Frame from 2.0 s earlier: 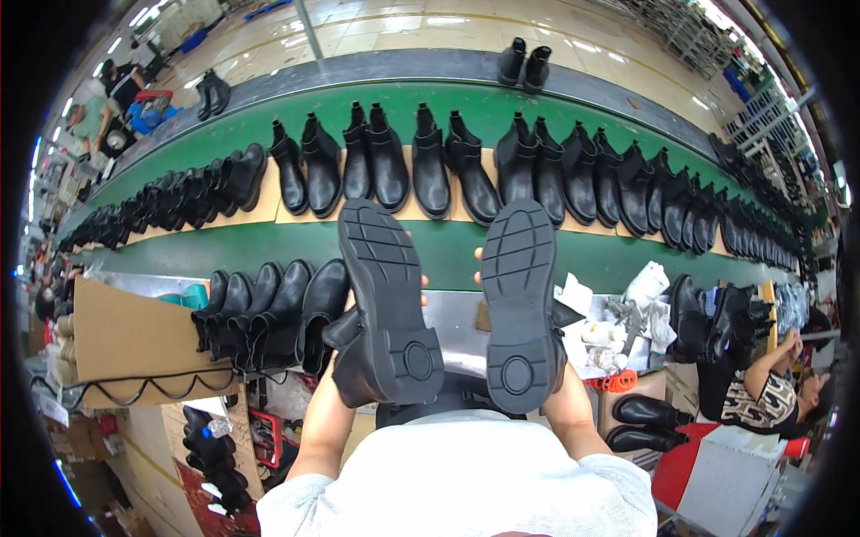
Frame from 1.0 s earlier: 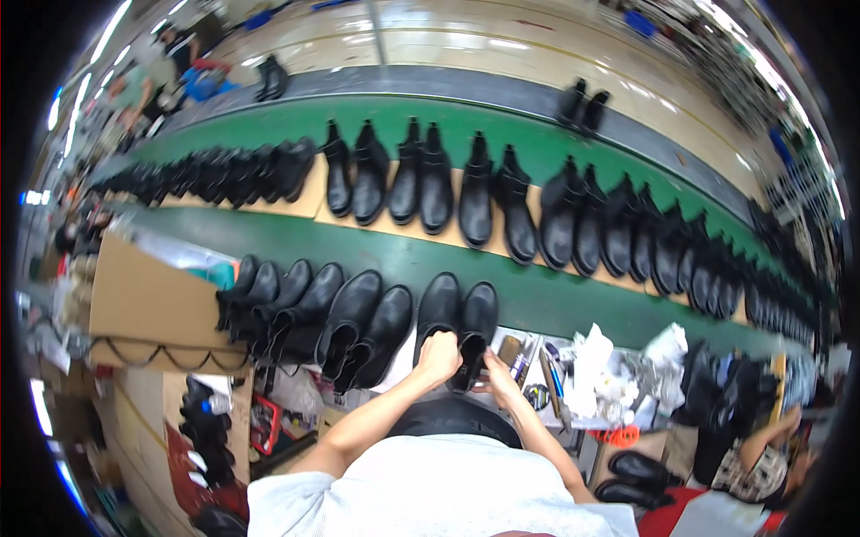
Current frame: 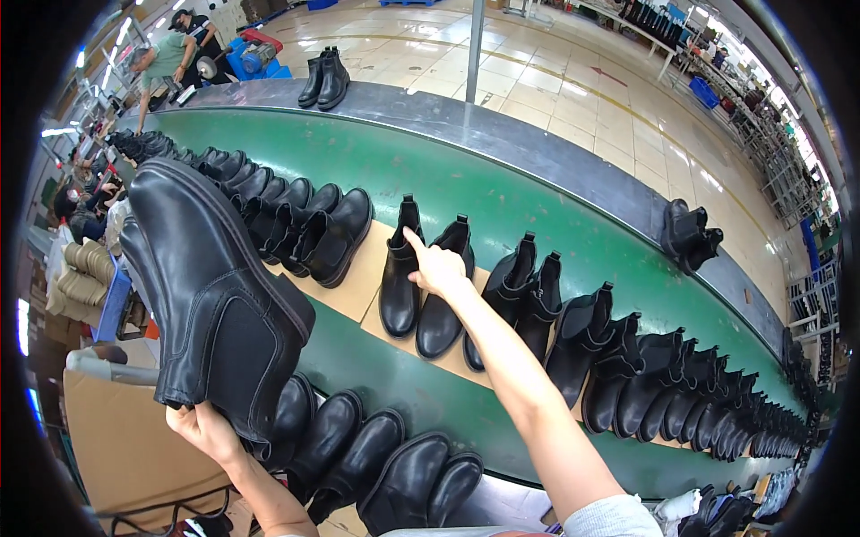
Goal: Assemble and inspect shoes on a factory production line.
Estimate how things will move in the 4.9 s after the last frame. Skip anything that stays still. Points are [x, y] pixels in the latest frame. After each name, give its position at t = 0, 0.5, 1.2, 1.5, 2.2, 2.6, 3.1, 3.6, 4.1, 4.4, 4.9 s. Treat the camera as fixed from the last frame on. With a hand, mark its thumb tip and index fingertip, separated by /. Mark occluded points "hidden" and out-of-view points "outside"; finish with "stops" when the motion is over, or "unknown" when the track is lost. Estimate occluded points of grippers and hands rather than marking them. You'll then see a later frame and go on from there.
black ankle boot: [145, 262] [324, 156] [385, 221] [366, 237] stops
black ankle boot: [222, 295] [367, 199] [409, 256] [399, 249] stops
black ankle boot: [445, 289] [520, 408] [571, 454] [542, 460] [496, 446] [488, 454] [491, 500] stops
black ankle boot: [400, 273] [507, 343] [550, 512] [538, 519] [538, 517] [524, 503] [527, 511] stops
left hand: [191, 383]/[187, 368] [307, 221]/[305, 222] [376, 222]/[367, 207] [473, 383]/[479, 360] [488, 479]/[485, 459] [465, 494]/[474, 477] outside/[474, 528] [205, 461]/[205, 454] [218, 421]/[218, 418] [188, 425]/[188, 421] outside
right hand: [414, 278]/[412, 233] [559, 406]/[552, 393] [545, 500]/[552, 495] [523, 513]/[530, 509] [544, 534]/[550, 521] [508, 527]/[520, 499] [538, 531]/[538, 519] outside outside outside outside

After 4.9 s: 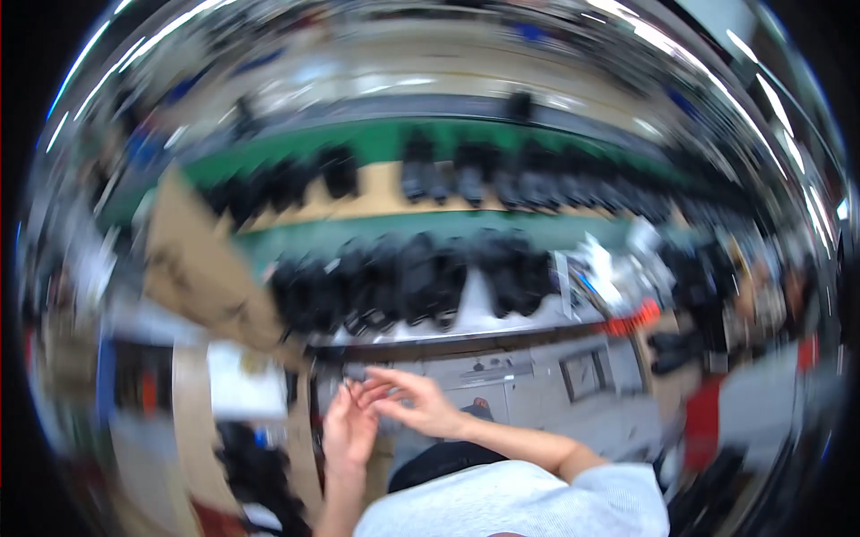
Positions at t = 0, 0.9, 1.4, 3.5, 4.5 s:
left hand: [339, 389]/[350, 383] [584, 306]/[585, 307] [588, 286]/[590, 287] [608, 286]/[608, 287] [507, 220]/[507, 222]
right hand: [386, 404]/[376, 371] [742, 288]/[742, 286] [756, 287]/[755, 286] [745, 295]/[745, 294] [579, 286]/[571, 287]

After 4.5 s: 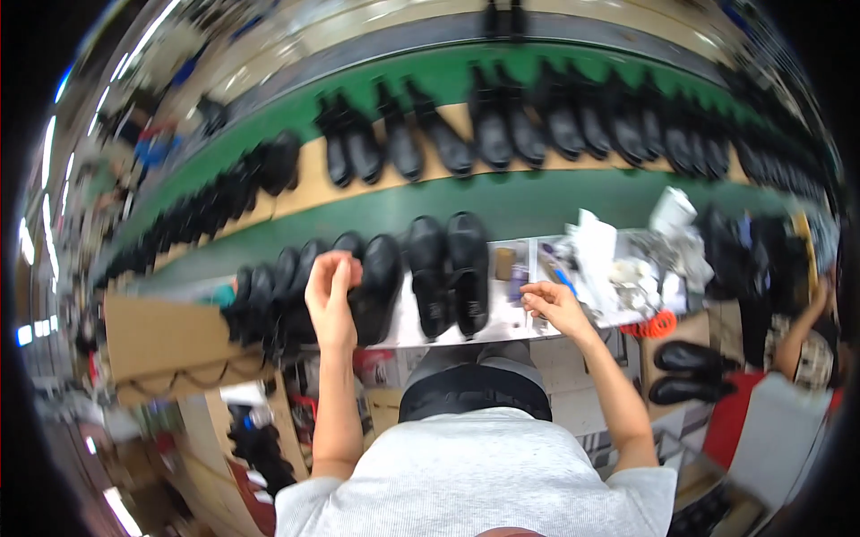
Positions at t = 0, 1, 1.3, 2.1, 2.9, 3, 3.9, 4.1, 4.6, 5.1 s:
black ankle boot: [429, 273] [411, 219] [402, 204] [444, 251] [434, 246] [436, 244] [436, 295] [435, 296] stops
black ankle boot: [468, 270] [450, 203] [439, 188] [449, 239] stops
small purple glue tube: [516, 283] [516, 283] [516, 283] [516, 283] [516, 283] [516, 283] hidden hidden [526, 309] [471, 313]
left hand: [350, 267]/[357, 264] [390, 233]/[407, 241] [383, 220]/[400, 230] [425, 246]/[397, 255] [429, 286]/[427, 277] [426, 288]/[424, 280] [421, 326]/[419, 321] [424, 321]/[421, 317] stops
right hand: [528, 297]/[523, 293] [487, 215]/[480, 223] [478, 201]/[476, 209] [437, 295]/[436, 256] [440, 310]/[443, 259] [439, 311]/[440, 259] [513, 286]/[514, 278] [530, 284]/[532, 278] [509, 317]/[514, 299] [459, 329]/[471, 304]

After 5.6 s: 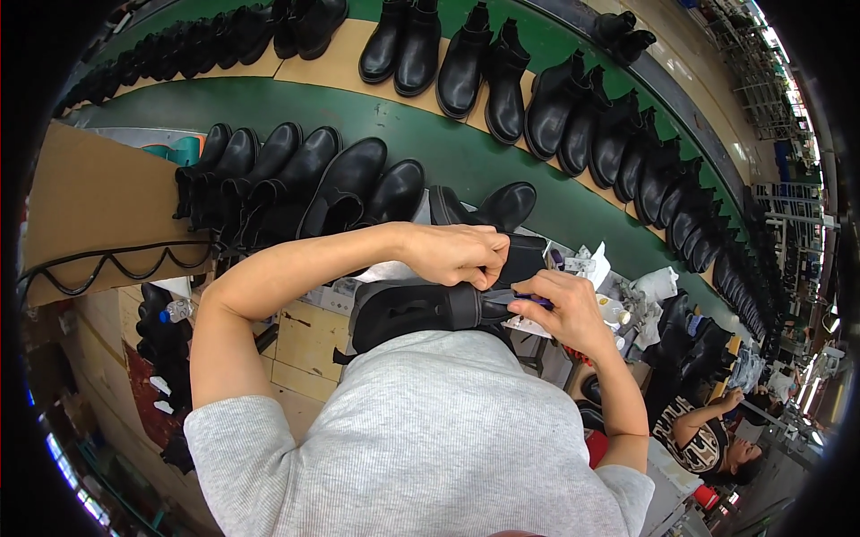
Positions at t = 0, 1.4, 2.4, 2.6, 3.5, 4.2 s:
small purple glue tube: [529, 301] [529, 302] [525, 288] [524, 286] [526, 286] [571, 267]
left hand: [481, 287]/[478, 286] [482, 289]/[476, 289] [480, 275]/[472, 275] [480, 273]/[473, 274] [480, 273]/[473, 274] [485, 240]/[483, 248]
right hand: [514, 310]/[524, 292] [512, 312]/[521, 292] [510, 297]/[523, 282] [507, 296]/[520, 281] [507, 294]/[520, 282] [554, 266]/[560, 257]

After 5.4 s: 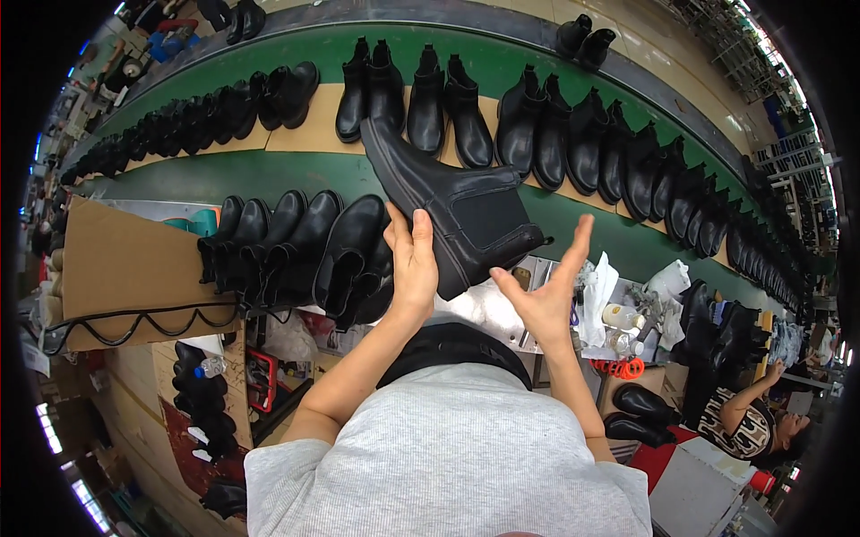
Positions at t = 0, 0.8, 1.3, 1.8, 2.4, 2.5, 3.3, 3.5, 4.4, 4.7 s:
black ankle boot: [454, 212] [458, 193] [464, 195] [458, 195] [416, 172] [414, 171] [445, 182] [435, 177] [445, 175] [446, 173]
black ankle boot: hidden hidden hidden hidden [478, 260] [477, 258] [510, 281] stops
purple-handled trimming tool: hidden hidden hidden hidden [563, 286] [563, 286] [559, 279] [564, 282] [489, 247] [491, 245]
left hand: [417, 212]/[398, 207] [443, 206]/[399, 184] [446, 205]/[405, 188] [449, 206]/[404, 190] [367, 177]/[371, 176] [364, 179]/[366, 180] [418, 175]/[405, 158] [418, 175]/[381, 174] [419, 182]/[387, 175] [421, 178]/[390, 170]
right hand: [507, 266]/[589, 221] [480, 257]/[528, 179] [483, 260]/[520, 181] [478, 258]/[510, 184] [455, 261]/[501, 248] [471, 268]/[496, 241] [564, 301]/[564, 298] [569, 302]/[570, 296] [485, 252]/[483, 235] [488, 253]/[487, 234]

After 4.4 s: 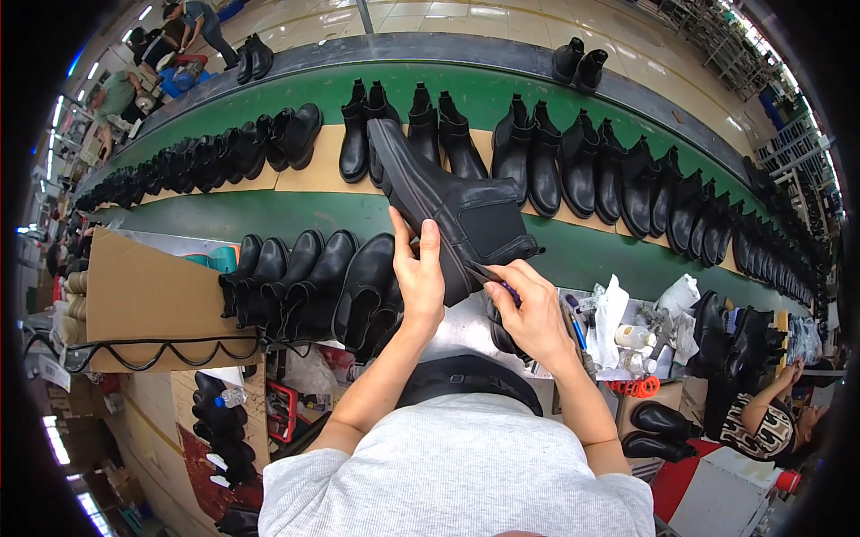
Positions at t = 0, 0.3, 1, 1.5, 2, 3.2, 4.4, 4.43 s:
black ankle boot: [454, 215] [455, 213] [456, 215] [456, 220] [457, 219] [444, 216] [441, 255] [436, 254]
black ankle boot: [504, 329] [504, 329] [504, 329] [504, 329] [504, 329] [504, 329] [591, 269] [585, 268]
purple-handled trimming tool: [499, 282] [500, 280] [499, 280] [503, 278] [500, 279] [576, 305] hidden hidden
left hand: [430, 224]/[400, 216] [433, 221]/[403, 212] [435, 224]/[404, 212] [427, 223]/[402, 218] [432, 221]/[404, 218] [401, 220]/[423, 217] [459, 253]/[504, 237] [454, 251]/[495, 236]
right hand: [496, 287]/[493, 270] [498, 288]/[497, 269] [502, 288]/[498, 272] [500, 285]/[497, 267] [498, 286]/[497, 270] [578, 318]/[581, 311] [571, 304]/[566, 312] [572, 302]/[565, 306]

